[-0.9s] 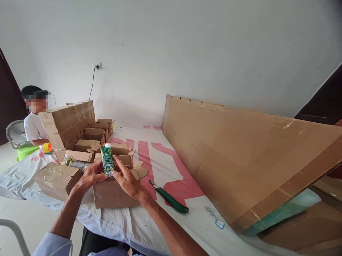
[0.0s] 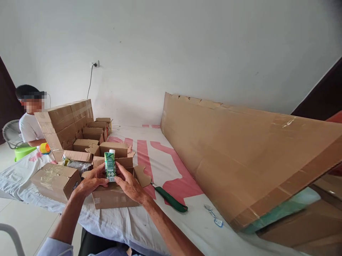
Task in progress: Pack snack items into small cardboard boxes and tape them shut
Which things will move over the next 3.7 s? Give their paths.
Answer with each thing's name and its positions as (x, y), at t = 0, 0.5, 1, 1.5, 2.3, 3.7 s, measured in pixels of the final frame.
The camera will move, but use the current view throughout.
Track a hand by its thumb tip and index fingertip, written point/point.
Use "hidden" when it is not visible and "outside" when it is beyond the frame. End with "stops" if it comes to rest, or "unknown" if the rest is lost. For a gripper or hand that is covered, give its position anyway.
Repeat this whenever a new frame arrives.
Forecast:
green and white drink carton: (110, 166) (110, 166) (110, 164) (110, 165) (110, 158) (135, 152)
left hand: (111, 183)/(116, 165) (112, 183)/(116, 165) (111, 180)/(115, 162) (113, 182)/(116, 162) (113, 173)/(115, 156) (115, 200)/(123, 179)
right hand: (113, 177)/(111, 161) (114, 178)/(111, 161) (113, 176)/(110, 159) (114, 178)/(111, 161) (112, 171)/(111, 154) (133, 159)/(131, 151)

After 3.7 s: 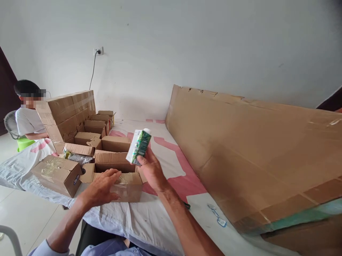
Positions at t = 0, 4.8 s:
green and white drink carton: (138, 147) (137, 176)
open cardboard box with tape on its flap: (114, 179) (132, 190)
right hand: (136, 155)/(135, 146) (146, 180)/(133, 173)

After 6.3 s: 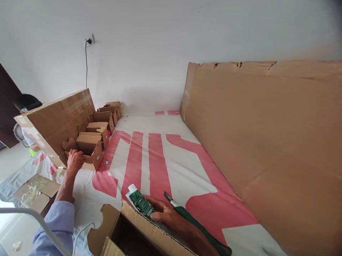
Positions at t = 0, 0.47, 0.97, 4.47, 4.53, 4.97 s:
green and white drink carton: (141, 203) (141, 202) (135, 204) (75, 181) stops
taped cardboard box containing a purple pack: (36, 197) (36, 197) (36, 197) (36, 197) (36, 197) (45, 201)
left hand: (79, 161)/(84, 156) (112, 182)/(122, 171) (124, 203)/(132, 196) (96, 190)/(100, 186) (86, 191)/(91, 186) (31, 189)/(32, 186)
right hand: (152, 217)/(134, 197) (148, 212)/(134, 193) (144, 208)/(136, 199) (140, 193)/(137, 185) (141, 197)/(139, 190) (145, 214)/(143, 209)

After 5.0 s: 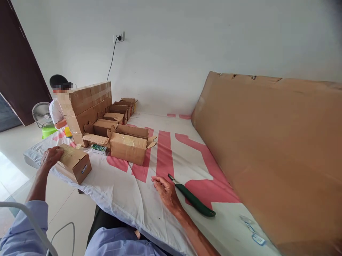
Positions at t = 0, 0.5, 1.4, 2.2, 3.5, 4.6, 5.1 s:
taped cardboard box containing a purple pack: (71, 162) (120, 176) (123, 173) (125, 175) (127, 175) (128, 177) (124, 175)
left hand: (62, 150)/(61, 150) (103, 165)/(102, 161) (103, 167)/(103, 163) (103, 171)/(104, 165) (104, 172)/(103, 165) (104, 175)/(105, 171) (104, 179)/(103, 177)
right hand: (153, 181)/(150, 180) (145, 173)/(139, 169) (152, 171)/(142, 172) (151, 174)/(141, 171) (152, 177)/(143, 173) (153, 185)/(145, 175) (149, 186)/(145, 175)

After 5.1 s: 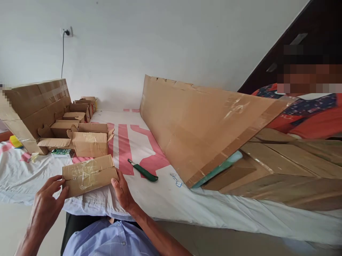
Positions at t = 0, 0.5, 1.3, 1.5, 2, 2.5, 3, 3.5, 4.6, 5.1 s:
taped cardboard box containing a purple pack: (90, 176) (91, 178) (92, 177) (89, 174) (92, 173) (94, 176) (95, 177) (94, 178) (96, 175) (99, 175)
green utility knife: (144, 171) (144, 171) (144, 171) (144, 171) (140, 169) (116, 167) (97, 170) (95, 169) (138, 147) (133, 174)
left hand: (68, 186)/(67, 185) (64, 188)/(64, 187) (67, 184)/(68, 187) (67, 180)/(69, 180) (70, 176)/(74, 170) (74, 183)/(78, 174) (76, 185)/(80, 175) (76, 186)/(81, 174) (76, 185)/(77, 168) (79, 194)/(77, 161)
right hand: (112, 178)/(108, 169) (114, 180)/(110, 169) (113, 179)/(109, 169) (115, 176)/(111, 166) (143, 173)/(142, 173) (115, 169)/(110, 169) (100, 171)/(94, 172) (97, 169)/(91, 172) (136, 148)/(135, 150) (134, 179)/(131, 176)

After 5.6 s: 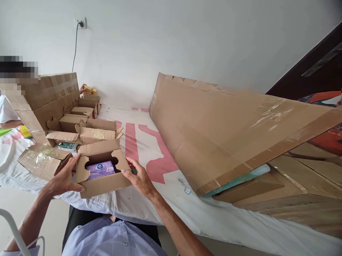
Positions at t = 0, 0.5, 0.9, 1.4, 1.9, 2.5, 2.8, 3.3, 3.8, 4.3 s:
taped cardboard box containing a purple pack: (103, 171) (101, 178) (105, 174) (102, 173) (110, 185) (111, 184) (111, 186) (107, 181) (104, 180) (104, 182)
left hand: (85, 188)/(81, 152) (81, 193)/(82, 157) (89, 180)/(85, 156) (68, 169)/(74, 153) (89, 205)/(85, 164) (93, 209)/(89, 161) (94, 206)/(92, 161) (79, 171)/(74, 155) (86, 195)/(84, 163) (89, 201)/(86, 160)
right hand: (121, 169)/(123, 158) (117, 174)/(119, 160) (137, 160)/(131, 154) (123, 169)/(121, 162) (134, 179)/(129, 169) (135, 179)/(130, 171) (134, 177)/(131, 170) (131, 172)/(127, 166) (127, 171)/(124, 165) (126, 171)/(123, 165)

